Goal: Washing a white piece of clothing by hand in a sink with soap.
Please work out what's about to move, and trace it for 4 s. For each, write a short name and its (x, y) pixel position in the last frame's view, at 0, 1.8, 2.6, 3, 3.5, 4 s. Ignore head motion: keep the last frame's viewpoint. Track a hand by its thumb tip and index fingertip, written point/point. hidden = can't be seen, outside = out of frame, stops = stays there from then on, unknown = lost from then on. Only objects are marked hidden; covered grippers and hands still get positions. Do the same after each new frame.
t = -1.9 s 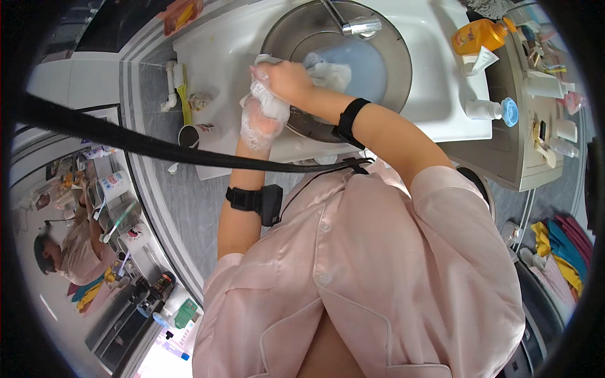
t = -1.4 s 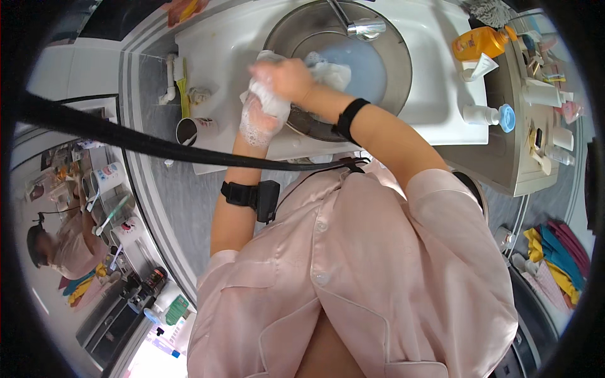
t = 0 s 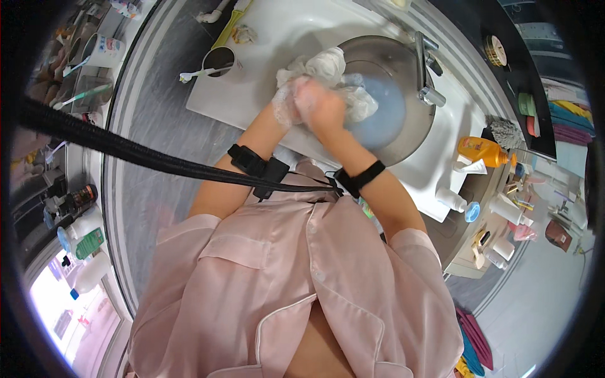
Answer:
left hand: (304, 80)/(314, 79) (314, 80)/(325, 70) (329, 86)/(333, 78) (327, 87)/(330, 80) (314, 84)/(300, 62) (319, 82)/(321, 74)
right hand: (300, 86)/(307, 93) (380, 57)/(366, 52) (364, 83)/(364, 73) (340, 91)/(341, 80) (339, 80)/(340, 79) (338, 81)/(339, 77)

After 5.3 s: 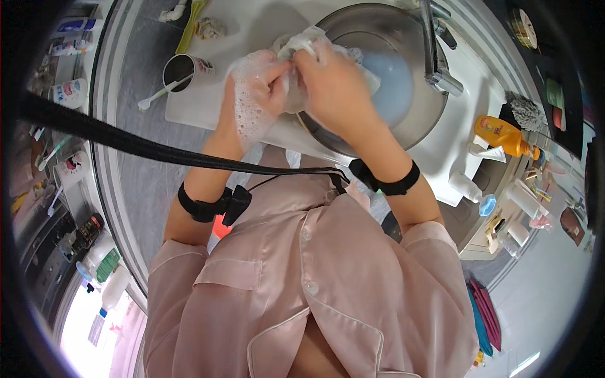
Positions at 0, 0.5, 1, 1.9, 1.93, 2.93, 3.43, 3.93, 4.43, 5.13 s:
white garment: (302, 61) (306, 61) (307, 60) (301, 66) (299, 66) (303, 64) (304, 63) (302, 81) (304, 86) (301, 81)
left hand: (281, 74)/(284, 66) (281, 74)/(285, 65) (281, 76)/(285, 64) (280, 79)/(284, 76) (279, 79)/(284, 77) (283, 74)/(287, 68) (287, 76)/(291, 73) (282, 83)/(284, 77) (291, 95)/(295, 89) (251, 77)/(253, 92)
right hand: (303, 79)/(302, 67) (302, 81)/(304, 67) (303, 80)/(305, 66) (295, 84)/(300, 72) (296, 83)/(300, 71) (298, 85)/(299, 74) (301, 87)/(303, 77) (311, 76)/(311, 78) (329, 85)/(324, 85) (328, 50)/(321, 22)

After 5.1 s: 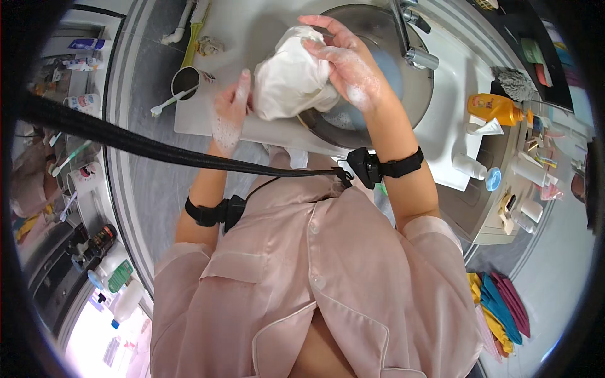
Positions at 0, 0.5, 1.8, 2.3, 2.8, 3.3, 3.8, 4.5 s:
white garment: (293, 76) (283, 58) (318, 56) (322, 56) (327, 73) (321, 83) (323, 76) (311, 79)
left hand: (250, 78)/(253, 94) (275, 60)/(269, 39) (295, 44)/(316, 39) (313, 71)/(336, 45) (328, 100)/(342, 49) (324, 91)/(343, 49) (309, 90)/(324, 53) (314, 48)/(333, 47)
right hand: (311, 43)/(302, 22) (315, 34)/(307, 4) (263, 52)/(273, 46) (278, 56)/(280, 54) (295, 51)/(299, 49) (303, 37)/(305, 40) (276, 50)/(284, 56) (307, 32)/(316, 46)

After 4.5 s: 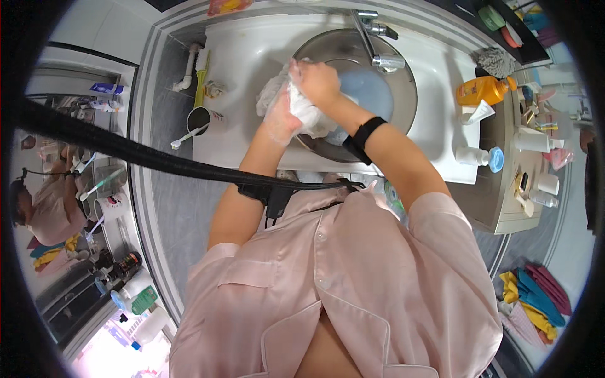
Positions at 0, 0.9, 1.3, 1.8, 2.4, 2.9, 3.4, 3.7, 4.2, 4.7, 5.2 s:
white garment: (301, 104) (301, 100) (296, 95) (288, 94) (294, 104) (300, 103) (297, 91) (299, 95) (296, 93) (297, 91) (307, 88)
right hand: (289, 65)/(300, 76) (294, 67)/(305, 76) (272, 118)/(285, 117) (261, 104)/(279, 110) (265, 90)/(274, 90) (277, 79)/(285, 79) (261, 80)/(274, 82) (285, 56)/(292, 64) (283, 53)/(291, 59) (283, 49)/(291, 59) (304, 43)/(310, 51)

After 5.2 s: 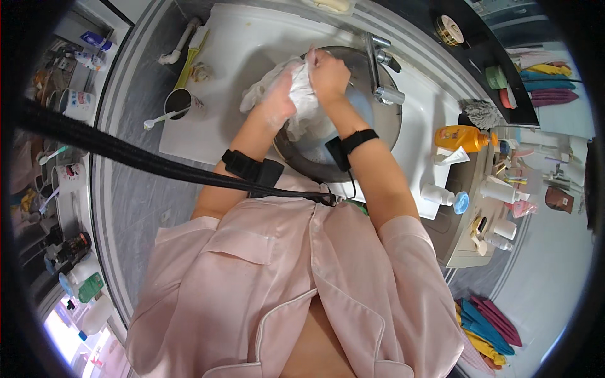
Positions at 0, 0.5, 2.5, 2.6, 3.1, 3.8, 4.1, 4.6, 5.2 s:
white garment: (298, 97) (298, 97) (302, 111) (306, 114) (306, 123) (302, 103) (302, 93) (308, 94) (315, 103)
left hand: (300, 65)/(313, 66) (301, 63)/(315, 65) (319, 128)/(322, 85) (323, 112)/(320, 82) (331, 127)/(320, 90) (299, 95)/(287, 59) (298, 72)/(288, 47) (265, 66)/(268, 65) (303, 84)/(324, 91)
right hand: (310, 51)/(312, 60) (306, 52)/(310, 60) (288, 78)/(293, 89) (299, 74)/(304, 85) (296, 74)/(299, 85) (321, 86)/(307, 86) (305, 131)/(303, 111) (346, 112)/(341, 106) (276, 129)/(287, 122)

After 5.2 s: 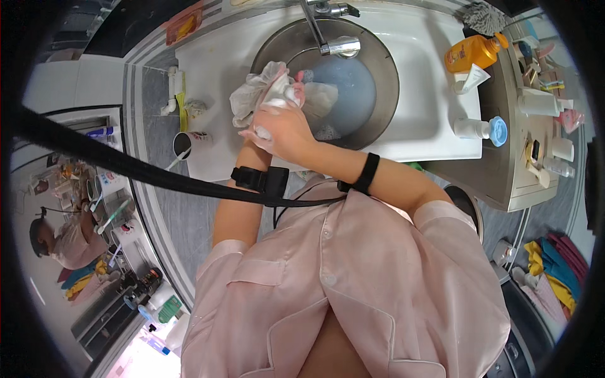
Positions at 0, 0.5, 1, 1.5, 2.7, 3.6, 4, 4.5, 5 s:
white garment: (274, 96) (279, 93) (271, 98) (271, 97) (262, 104) (268, 102) (259, 108) stops
left hand: (256, 85)/(282, 78) (251, 97)/(283, 82) (269, 80)/(283, 85) (276, 78)/(293, 78) (269, 85)/(282, 78) (284, 79)/(296, 71) (283, 90)/(289, 85) (270, 98)/(275, 102) (274, 87)/(286, 84)
right hand: (246, 139)/(253, 128) (264, 115)/(267, 110) (260, 105)/(265, 99) (273, 96)/(278, 93) (264, 112)/(275, 112) (281, 71)/(292, 75) (264, 110)/(275, 107) (262, 128)/(270, 124) (270, 115)/(277, 112)

